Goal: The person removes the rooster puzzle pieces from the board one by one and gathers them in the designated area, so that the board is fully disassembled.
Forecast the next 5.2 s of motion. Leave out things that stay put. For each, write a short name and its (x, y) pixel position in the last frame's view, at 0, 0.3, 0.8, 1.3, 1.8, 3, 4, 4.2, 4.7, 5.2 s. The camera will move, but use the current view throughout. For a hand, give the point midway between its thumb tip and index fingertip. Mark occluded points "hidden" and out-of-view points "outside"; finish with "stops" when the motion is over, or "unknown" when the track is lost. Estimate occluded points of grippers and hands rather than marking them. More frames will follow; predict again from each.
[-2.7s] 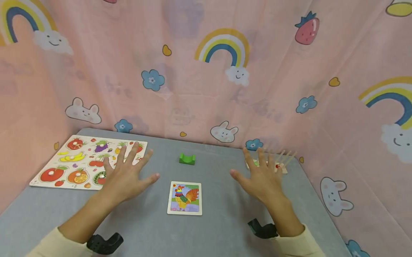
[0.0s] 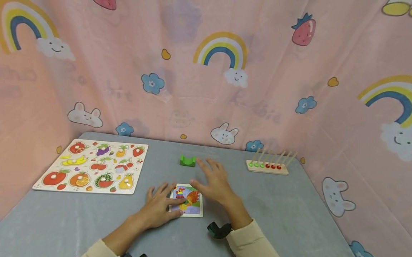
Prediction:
rooster head jigsaw piece: (180, 191) (180, 191) (180, 191) (180, 190) (179, 190) (178, 189) (187, 181) (192, 179) (212, 175) (225, 176)
right hand: (200, 169) (193, 172) (185, 179) (183, 188) (184, 190) (184, 188) (195, 179) (201, 177) (220, 174) (233, 175)

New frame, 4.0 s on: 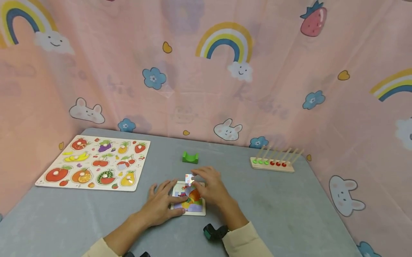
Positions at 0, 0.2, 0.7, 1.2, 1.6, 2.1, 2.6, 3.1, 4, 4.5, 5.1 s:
rooster head jigsaw piece: (189, 179) (195, 177) (215, 173) (228, 174) (231, 177) (233, 180) stops
right hand: (197, 176) (203, 175) (223, 172) (237, 173) (240, 175) (242, 178) (242, 178) (240, 168) (214, 167) (201, 173) (196, 182)

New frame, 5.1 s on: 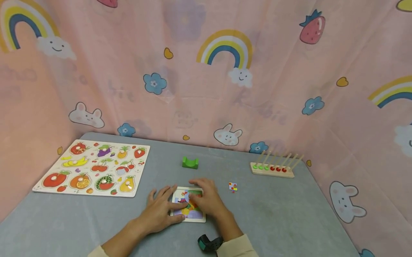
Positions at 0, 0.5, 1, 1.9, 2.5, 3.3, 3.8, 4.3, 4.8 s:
light blue jigsaw piece: (187, 193) (187, 193) (187, 193) (188, 193) (188, 193) (189, 192) (198, 182) (215, 178) (235, 178)
right hand: (196, 187) (196, 192) (195, 193) (196, 191) (196, 192) (195, 190) (205, 181) (221, 178) (240, 177)

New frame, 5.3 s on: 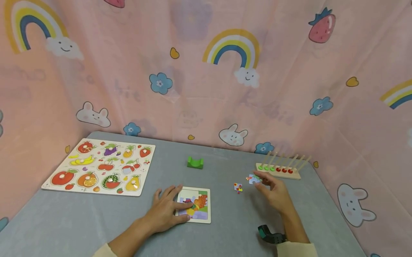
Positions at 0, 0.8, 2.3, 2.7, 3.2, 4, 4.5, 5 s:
light blue jigsaw piece: (253, 179) (254, 187) stops
right hand: (259, 177) (260, 184) (268, 174) (257, 173) (239, 173) (215, 177) (209, 184) (207, 189)

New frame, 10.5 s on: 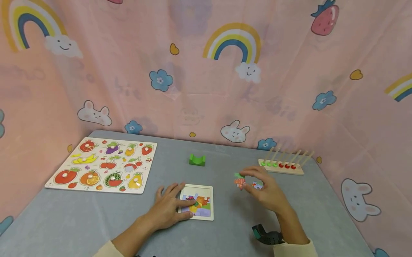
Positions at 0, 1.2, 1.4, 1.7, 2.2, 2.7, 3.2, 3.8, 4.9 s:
orange and green jigsaw piece: (240, 181) (276, 180) (278, 182) (277, 185) (276, 189) (276, 189) hidden hidden (276, 192)
right hand: (246, 179) (281, 178) (283, 180) (283, 182) (281, 186) (282, 184) (271, 181) (250, 185) (210, 184)

